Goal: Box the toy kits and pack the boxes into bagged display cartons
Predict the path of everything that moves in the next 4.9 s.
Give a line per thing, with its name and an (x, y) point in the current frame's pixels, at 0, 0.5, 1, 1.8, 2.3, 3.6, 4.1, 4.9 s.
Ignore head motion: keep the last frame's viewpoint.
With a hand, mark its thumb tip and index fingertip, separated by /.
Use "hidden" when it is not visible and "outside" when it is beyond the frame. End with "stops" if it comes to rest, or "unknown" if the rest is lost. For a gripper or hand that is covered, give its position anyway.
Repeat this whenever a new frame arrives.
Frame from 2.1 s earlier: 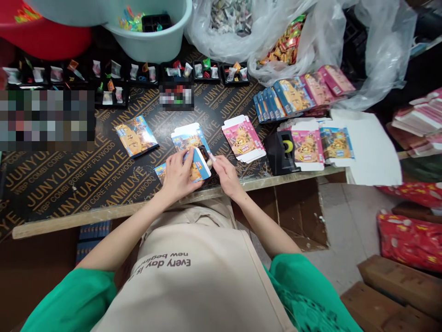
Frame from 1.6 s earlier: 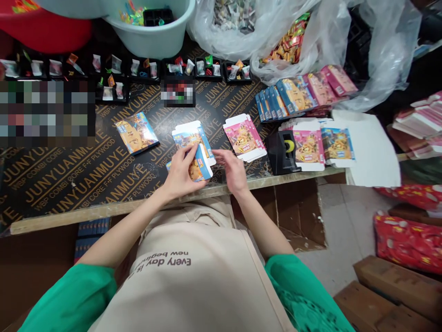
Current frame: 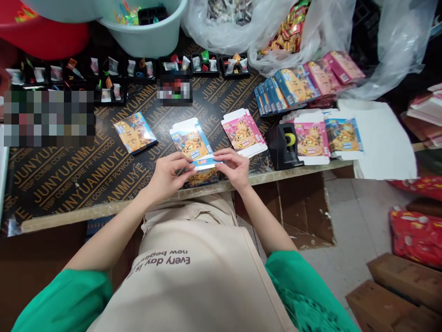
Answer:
blue printed toy box: (202, 172) (203, 170) (205, 163) (211, 167) (215, 164) (150, 125) (131, 117) (131, 119)
blue printed toy box: (191, 141) (191, 141) (191, 141) (191, 141) (191, 141) (191, 141) (195, 144) (202, 150)
left hand: (197, 171)/(195, 172) (196, 173)/(197, 173) (210, 161)/(218, 154) (214, 167)/(224, 163) (213, 164)/(223, 158) (160, 145)/(167, 139) (160, 142)/(152, 122) (201, 160)/(200, 153)
right hand: (215, 163)/(214, 161) (217, 161)/(217, 161) (275, 162)/(277, 153) (299, 173)/(298, 176) (246, 174)/(238, 168) (189, 138)/(189, 122) (189, 145)/(192, 126) (214, 155)/(217, 152)

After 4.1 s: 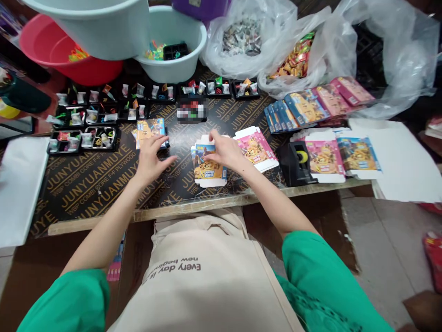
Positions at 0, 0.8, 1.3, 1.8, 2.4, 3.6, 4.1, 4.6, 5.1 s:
blue printed toy box: (209, 159) (217, 165) (232, 167) (224, 178) (223, 182) (228, 187) (230, 189) (231, 186) (229, 183)
left hand: (178, 156)/(171, 138) (217, 175)/(215, 168) (224, 176)/(226, 168) (211, 163)/(216, 164) (213, 174)/(212, 167) (220, 183)/(240, 178) (220, 189)/(245, 186) (225, 185)/(237, 179) (223, 186)/(235, 181)
right hand: (203, 160)/(207, 142) (228, 171)/(230, 168) (231, 169)/(239, 152) (224, 179)/(225, 172) (238, 173)/(236, 170) (316, 182)/(319, 177) (320, 184)/(318, 187) (301, 187)/(293, 186) (241, 183)/(229, 186)

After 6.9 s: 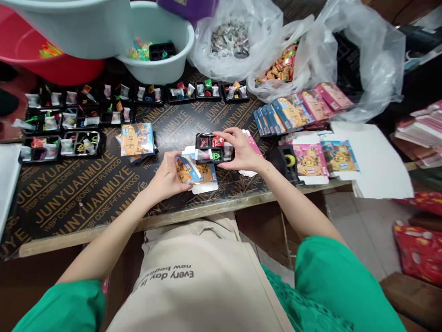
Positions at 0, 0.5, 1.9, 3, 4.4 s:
blue printed toy box: (186, 171) (193, 188) (212, 188) (216, 195) (228, 189)
black tray of toys and candy: (213, 148) (220, 184) hidden hidden hidden
left hand: (189, 184)/(184, 153) (204, 200)/(207, 167) (205, 182)/(202, 175) (208, 191)/(207, 196) (219, 189)/(239, 184)
right hand: (219, 164)/(213, 134) (219, 196)/(205, 170) (225, 177)/(222, 169) (225, 188)/(224, 187) (298, 193)/(296, 194)

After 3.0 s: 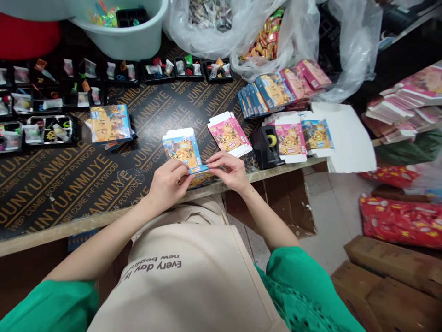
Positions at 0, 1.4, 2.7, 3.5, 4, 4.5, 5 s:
blue printed toy box: (198, 175) (209, 168) (192, 145) (104, 121) stops
blue printed toy box: (182, 149) (182, 149) (182, 149) (185, 150) (228, 173) (200, 165) (203, 171)
left hand: (190, 172)/(190, 177) (203, 169)/(222, 164) (183, 148)/(194, 141) (183, 149)/(186, 126) (233, 190)/(249, 168) (193, 151)/(208, 157) (192, 164)/(192, 156)
right hand: (207, 168)/(206, 167) (279, 170)/(278, 172) (229, 149)/(225, 159) (188, 149)/(198, 139) (253, 197)/(285, 174) (206, 172)/(218, 166) (216, 157)/(215, 156)

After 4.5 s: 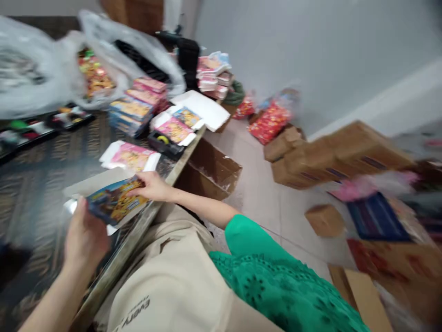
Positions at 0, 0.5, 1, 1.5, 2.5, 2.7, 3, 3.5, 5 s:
blue printed toy box: (116, 198) (110, 204) (110, 203) (123, 201) (128, 194) (124, 194) (119, 196) (124, 193) (60, 226)
black tray of toys and candy: (73, 116) (73, 116) (73, 116) (73, 116) (73, 116) (73, 116) (73, 116) (73, 116) (85, 135)
left hand: (81, 196)/(107, 188) (97, 206)/(90, 200) (102, 203)/(102, 202) (127, 213)/(122, 215) (126, 194)/(128, 186) (121, 196)/(125, 185) (117, 199)/(117, 189) (128, 190)/(129, 189) (92, 230)/(65, 201)
right hand: (122, 198)/(131, 186) (120, 182)/(119, 182) (118, 185)/(120, 184) (147, 177)/(142, 170) (181, 153)/(182, 154) (181, 150)/(184, 151) (141, 187)/(132, 189) (134, 194)/(141, 203) (96, 144)/(60, 129)

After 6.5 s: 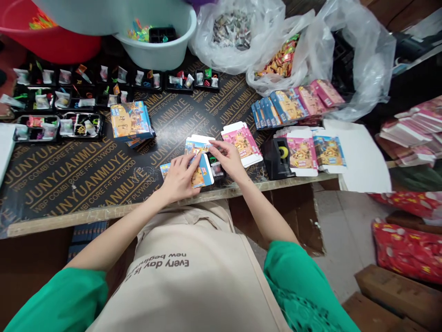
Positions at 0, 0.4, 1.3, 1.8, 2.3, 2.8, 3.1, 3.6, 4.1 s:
blue printed toy box: (190, 172) (183, 176) (186, 168) (203, 175) (202, 176) (200, 177) (203, 179) (210, 172) (218, 178)
black tray of toys and candy: (216, 167) (208, 173) (205, 158) hidden hidden hidden hidden hidden hidden
left hand: (197, 185)/(202, 153) (189, 187)/(198, 162) (195, 180)/(194, 149) (195, 164)/(204, 163) (197, 165)/(195, 156) (198, 170)/(195, 168) (196, 171)/(195, 174) (208, 172)/(221, 163) (211, 177)/(233, 174)
right hand: (208, 148)/(207, 142) (196, 153)/(199, 147) (209, 156)/(206, 148) (213, 152)/(207, 152) (216, 162)/(214, 154) (211, 166)/(211, 163) (212, 166)/(214, 166) (260, 173)/(262, 165) (290, 172)/(291, 173)

